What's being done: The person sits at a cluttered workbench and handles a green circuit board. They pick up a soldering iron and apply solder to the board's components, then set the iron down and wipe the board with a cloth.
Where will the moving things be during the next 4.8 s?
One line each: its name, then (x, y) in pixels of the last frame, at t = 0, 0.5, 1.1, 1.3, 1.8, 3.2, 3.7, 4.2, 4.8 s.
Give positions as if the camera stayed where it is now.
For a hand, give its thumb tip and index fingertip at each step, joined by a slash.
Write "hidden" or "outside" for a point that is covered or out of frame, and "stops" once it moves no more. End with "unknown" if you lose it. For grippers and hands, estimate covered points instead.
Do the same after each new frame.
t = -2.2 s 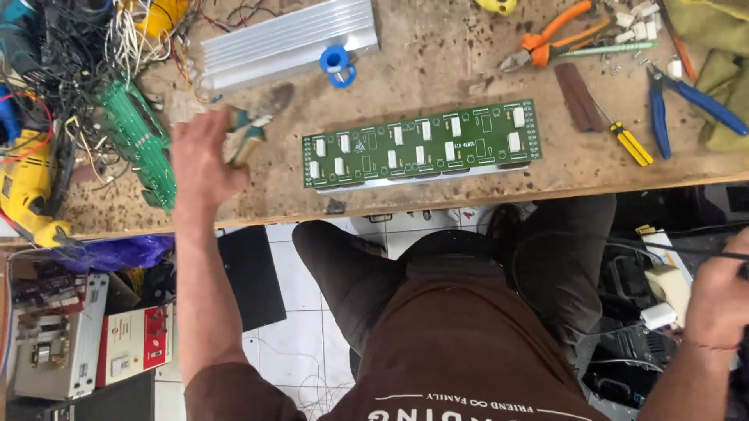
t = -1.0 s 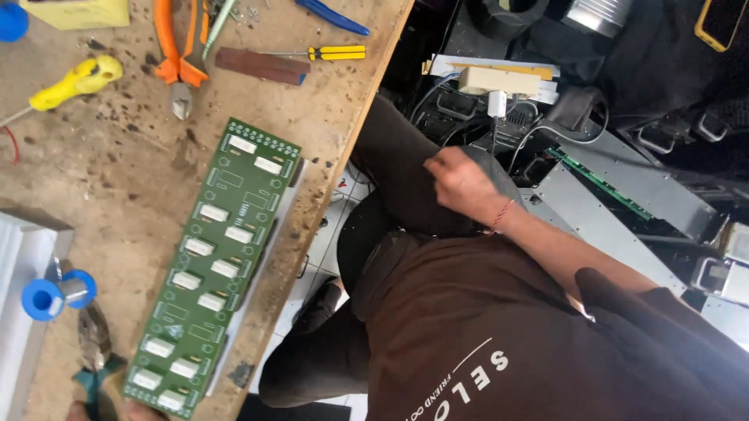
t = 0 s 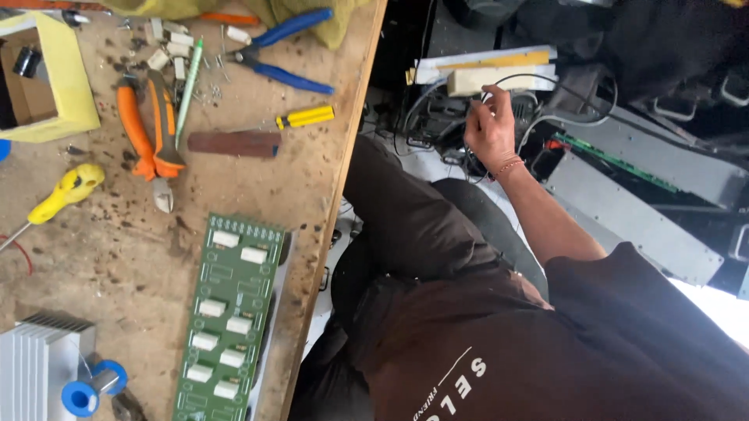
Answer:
right hand: (476, 108)/(473, 103) (473, 58)/(471, 61) (359, 241)/(355, 244) (360, 296)/(354, 301) (374, 302)/(367, 295) (350, 272)/(350, 265) (350, 271)/(351, 265) stops

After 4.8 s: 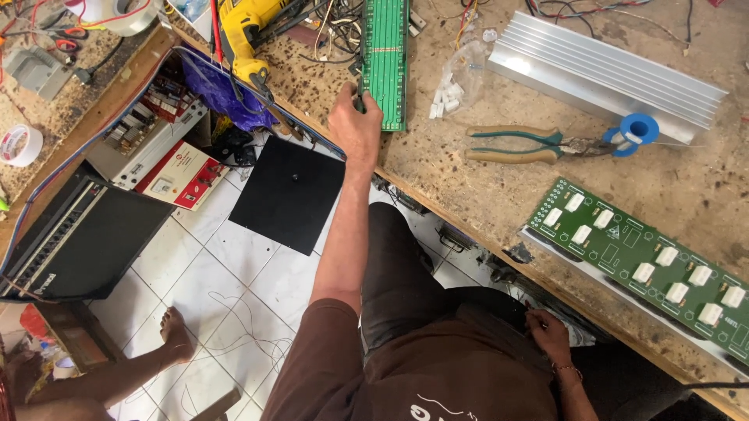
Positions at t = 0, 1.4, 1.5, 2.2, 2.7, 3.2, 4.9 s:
green circuit board with black transistors: (384, 50) (396, 50) (396, 49) (437, 46) (677, 241) (690, 286) (713, 292)
left hand: (365, 94)/(348, 83) (357, 45)/(360, 60) (362, 46)/(367, 60) (389, 87)/(395, 78) (657, 350)/(688, 297) (679, 383)/(704, 336) outside
right hand: (529, 315)/(524, 312) (389, 115)/(389, 121) (388, 115)/(391, 117) (486, 159)/(490, 145) outside outside outside

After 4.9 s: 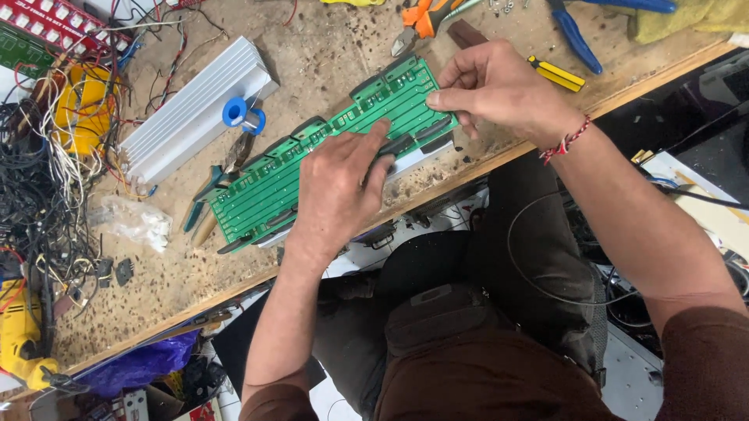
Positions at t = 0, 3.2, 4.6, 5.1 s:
orange-handled soldering iron: hidden (609, 123) (466, 227) (456, 237)
left hand: (392, 156)/(385, 121) (382, 162)/(376, 133) stops
right hand: (425, 102)/(441, 108) (625, 138)/(620, 99) (473, 260)/(479, 225) (465, 261)/(486, 293)

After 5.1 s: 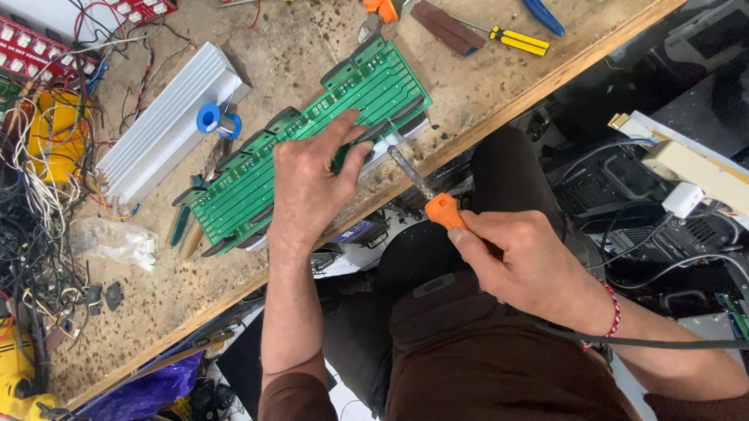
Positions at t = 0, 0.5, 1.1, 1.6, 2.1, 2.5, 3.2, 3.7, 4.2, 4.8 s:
orange-handled soldering iron: (444, 210) (451, 212) (463, 213) (492, 185) (483, 171) (480, 166) (477, 162) (476, 159) (476, 158) (485, 165)
right hand: (455, 233)/(480, 263) (468, 231)/(461, 254) (473, 235)/(474, 215) (507, 202)/(508, 174) (503, 181)/(499, 159) (499, 176)/(495, 155) (494, 170)/(493, 153) (491, 161)/(485, 144) (493, 160)/(486, 144) (500, 171)/(498, 153)

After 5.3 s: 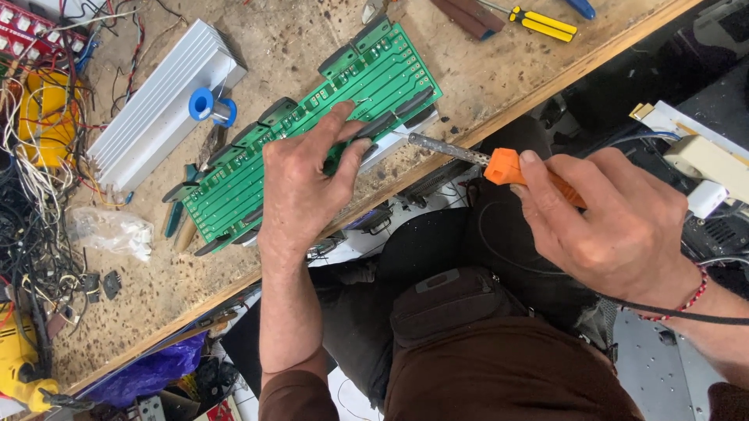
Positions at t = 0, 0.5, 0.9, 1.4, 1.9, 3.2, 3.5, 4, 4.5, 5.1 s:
orange-handled soldering iron: (504, 167) (508, 168) (553, 164) (625, 72) outside (450, 6) (450, 6) outside (496, 134) (527, 168)
short piece of solder wire: hidden hidden hidden hidden hidden hidden hidden hidden (463, 185) (382, 167)
left hand: (367, 139)/(351, 108) (366, 135)/(350, 101) (364, 132)/(354, 99) (354, 152)/(363, 101) (343, 143)/(338, 106) (442, 261)/(443, 245) (441, 267)/(442, 251) (434, 218)/(423, 193) (446, 190)/(455, 190) (380, 182)/(375, 181)
right hand: (520, 176)/(520, 153) (525, 174)/(524, 154) (569, 173)/(584, 155) unknown

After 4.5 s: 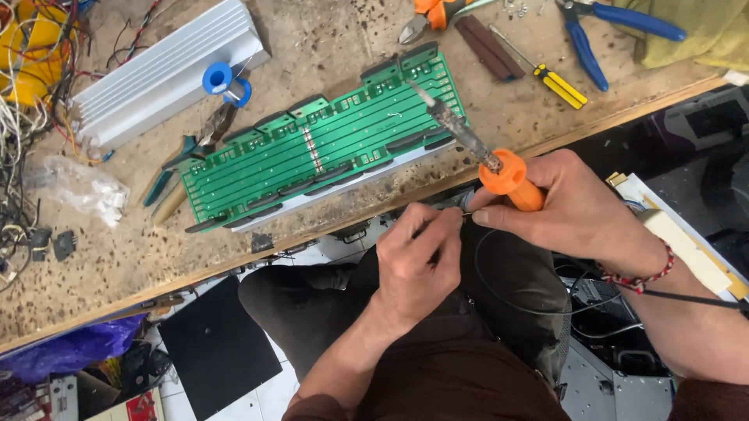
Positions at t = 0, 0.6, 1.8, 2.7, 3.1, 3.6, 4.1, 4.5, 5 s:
orange-handled soldering iron: (503, 173) (526, 210) (508, 205) (507, 204) (507, 204) (507, 204) (515, 206) (510, 203) (510, 199)
short piece of solder wire: (466, 213) (392, 181) (392, 174) (394, 172) (395, 171) (398, 169) stops
left hand: (451, 215)/(460, 217) (386, 194)/(384, 193) (381, 189)/(388, 187) (384, 189)/(390, 183) (382, 189)/(390, 181) (386, 185)/(393, 179) stops
right hand: (478, 214)/(469, 207) (549, 235)/(546, 189) (533, 225)/(525, 193) (533, 225)/(523, 191) (532, 226)/(525, 193) (533, 225)/(525, 193) (541, 226)/(531, 195) (536, 221)/(528, 191) (536, 217)/(527, 194)

